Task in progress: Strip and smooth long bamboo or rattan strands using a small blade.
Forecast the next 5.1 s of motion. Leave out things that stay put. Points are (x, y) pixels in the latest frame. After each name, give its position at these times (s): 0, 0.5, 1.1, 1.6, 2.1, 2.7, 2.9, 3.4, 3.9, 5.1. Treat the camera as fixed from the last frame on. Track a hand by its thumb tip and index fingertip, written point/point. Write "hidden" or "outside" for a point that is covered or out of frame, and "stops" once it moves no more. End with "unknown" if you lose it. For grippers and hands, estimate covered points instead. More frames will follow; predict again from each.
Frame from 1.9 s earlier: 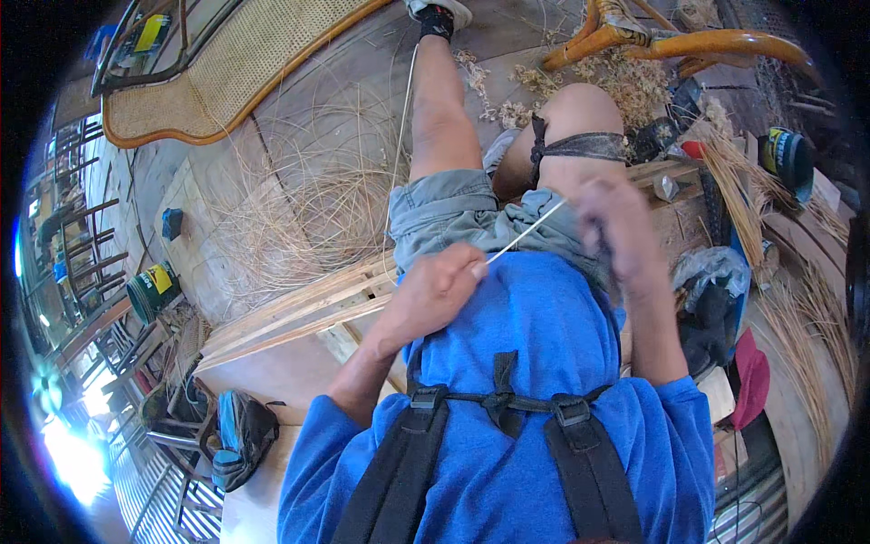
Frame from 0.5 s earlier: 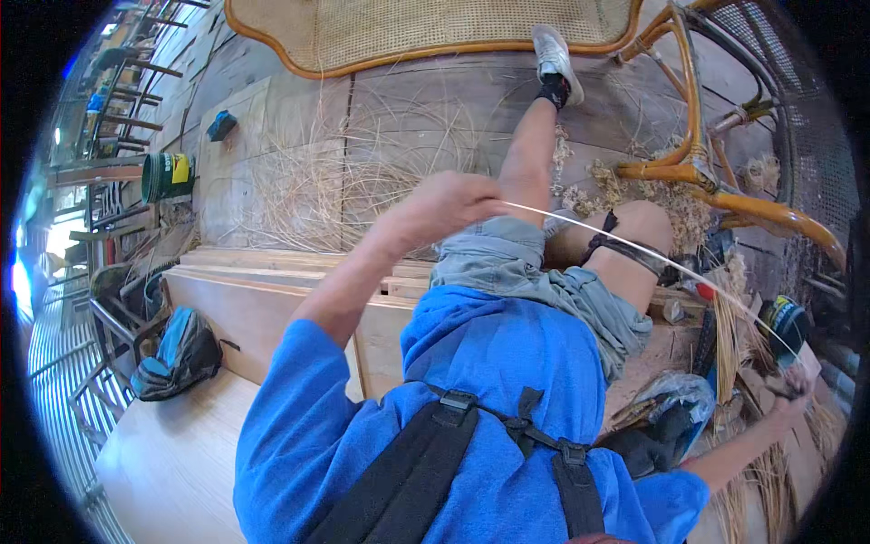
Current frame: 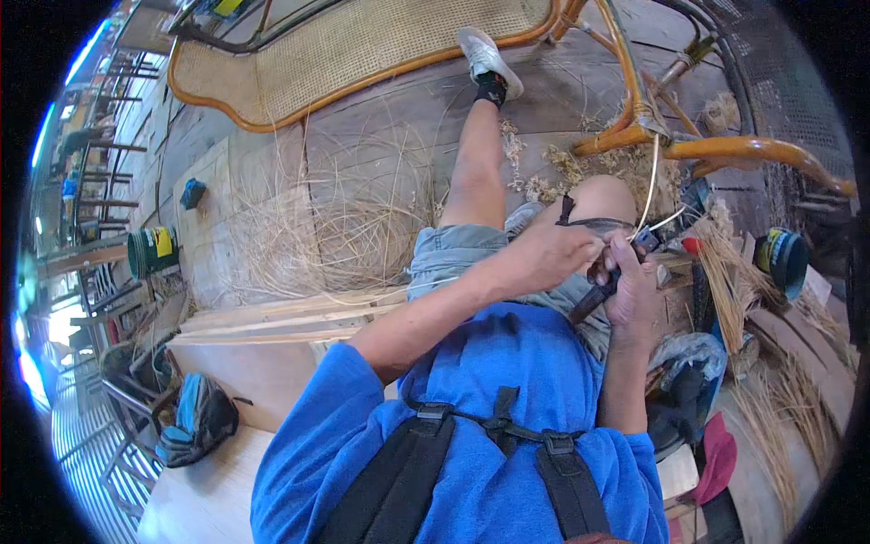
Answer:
small dark-handled knife: (612, 279) (660, 282) (702, 285) (755, 275) (674, 279) (686, 271) (663, 281) (647, 269) (622, 285) (652, 267)
long thin rattan strand: (647, 204) (605, 180) (613, 246) (582, 246) (593, 249) (561, 241) (600, 226) (631, 233) (636, 244) (638, 270)
left hand: (597, 253)/(597, 251) (422, 249)/(422, 244) (506, 253)/(502, 252) (552, 260)/(552, 265) (544, 257)/(540, 265) (505, 262)/(508, 272) (553, 255)/(551, 265) (577, 259)/(560, 274) (605, 241)/(612, 243) (630, 278)/(609, 283)
right hand: (617, 239)/(608, 240) (811, 276)/(814, 289) (735, 256)/(729, 257) (761, 253)/(760, 252) (691, 237)/(687, 248) (697, 225)/(695, 234) (665, 243)/(665, 244) (638, 266)/(642, 255) (618, 253)/(609, 253) (662, 268)/(656, 252)

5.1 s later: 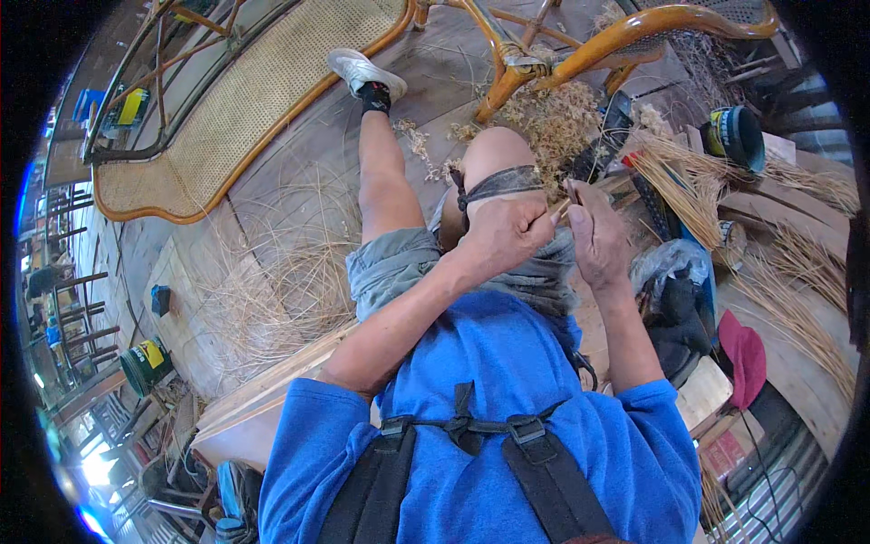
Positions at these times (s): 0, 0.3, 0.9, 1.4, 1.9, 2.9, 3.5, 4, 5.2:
small dark-handled knife: (574, 199) (616, 257) (566, 240) (543, 238) (508, 186) (519, 187) (513, 184) (520, 181) (538, 178)
long thin rattan strand: (559, 208) (579, 199) (532, 236) (512, 195) (507, 173) (497, 200) (469, 220) (445, 250) (447, 268)
left hand: (551, 220)/(533, 233) (558, 220)/(552, 218) (491, 274)/(495, 274) (491, 230)/(478, 243) (497, 189)/(485, 207) (484, 216)/(471, 232) (469, 204)/(453, 210) (362, 339)/(350, 359) (335, 379)/(326, 397)
right hand: (583, 195)/(573, 182) (618, 205)/(602, 212) (556, 198)/(554, 204) (538, 211)/(532, 215) (513, 194)/(527, 199) (517, 196)/(533, 195) (515, 192)/(532, 191) (521, 189)/(538, 189) (540, 185)/(554, 189)

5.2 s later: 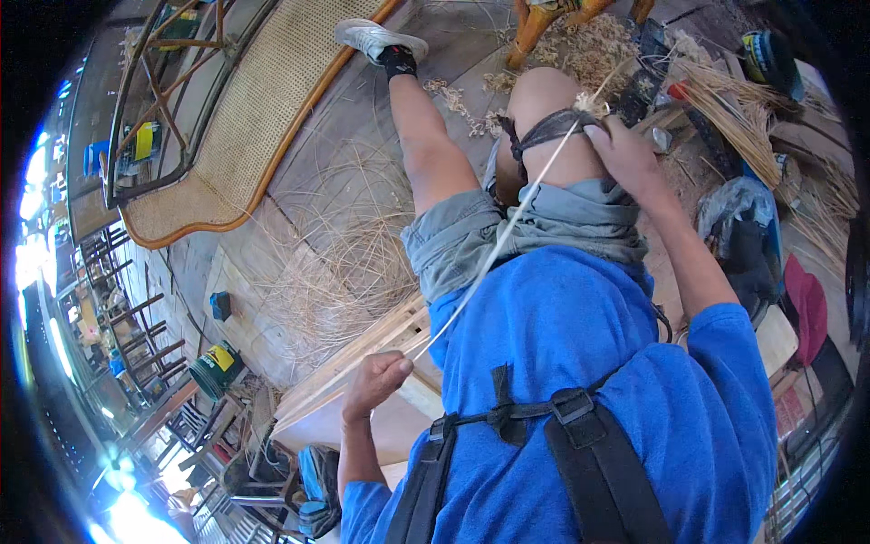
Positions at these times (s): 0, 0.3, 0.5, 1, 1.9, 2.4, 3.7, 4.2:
small dark-handled knife: (590, 120) (613, 121) (572, 123) (591, 124) (560, 124) (563, 124) (580, 116) (595, 118)
long thin rattan strand: (510, 228) (546, 146) (541, 148) (546, 131) (474, 221) (532, 159) (499, 219) (555, 120)
left hand: (407, 361)/(399, 380) (534, 173)/(524, 183) (517, 169)/(511, 180) (530, 158)/(528, 160) (371, 328)/(362, 327) (527, 167)/(514, 182) (415, 338)/(401, 356) (541, 139)/(529, 153)
right hand: (594, 127)/(609, 130) (616, 113)/(615, 115) (578, 132)/(597, 135) (594, 117)/(604, 123) (563, 136)/(578, 134) (567, 136)/(583, 136) (579, 127)/(592, 122) (601, 115)/(609, 124)

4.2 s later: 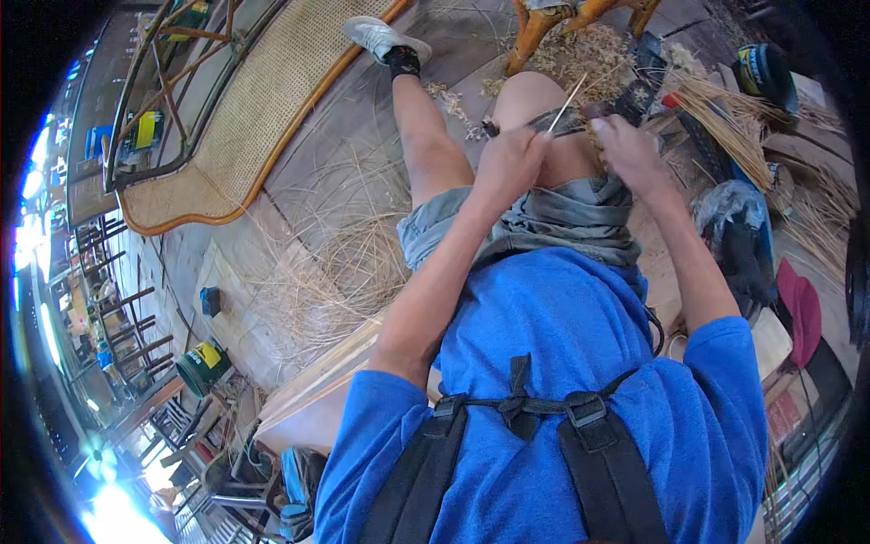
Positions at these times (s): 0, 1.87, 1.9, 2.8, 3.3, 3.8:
small dark-handled knife: (595, 120) (549, 146) (531, 155) (520, 148) (659, 77) hidden
long thin rattan strand: (557, 118) (307, 146) (308, 134) (430, 146) (409, 139) (576, 109)
left hand: (544, 135)/(531, 150) (314, 160)/(330, 163) (336, 119)/(356, 127) (482, 165)/(455, 146) (377, 228)/(373, 228) (467, 172)/(467, 173)
right hand: (602, 116)/(608, 127) (539, 120)/(533, 133) (522, 126)/(514, 138) (507, 123)/(499, 129) (644, 58)/(632, 39) (633, 86)/(629, 90)

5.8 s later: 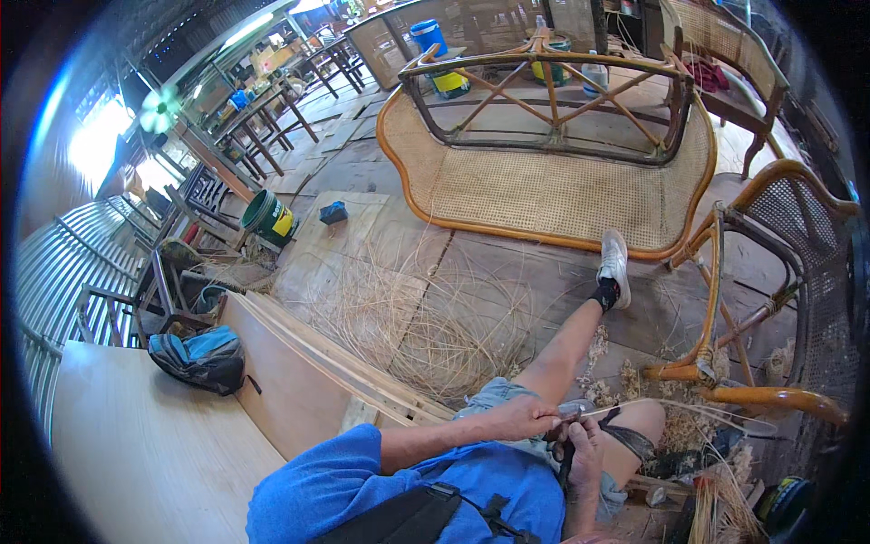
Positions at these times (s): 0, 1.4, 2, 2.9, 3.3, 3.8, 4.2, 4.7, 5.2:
small dark-handled knife: (568, 452) (597, 451) (612, 475) (590, 460) (613, 486) (676, 515) (619, 514) (637, 485) (650, 483)
long thin rattan strand: (598, 412) (601, 426) (555, 437) (607, 433) (565, 447) (580, 433) (593, 467) (632, 460) (627, 464)
left hand: (556, 422)/(553, 423) (576, 426)/(568, 427) (513, 436)/(510, 434) (582, 436)/(579, 434) (508, 444)/(505, 446) (522, 440)/(519, 446) (557, 446)/(558, 441) (614, 458)/(607, 458) (604, 467)/(595, 460)
right hand: (576, 424)/(571, 421) (603, 429)/(602, 425) (629, 445)/(626, 444) (597, 442)/(595, 438) (629, 454)/(625, 451) (699, 476)/(686, 477) (663, 488)/(659, 486) (649, 464)/(647, 464) (671, 465)/(669, 464)

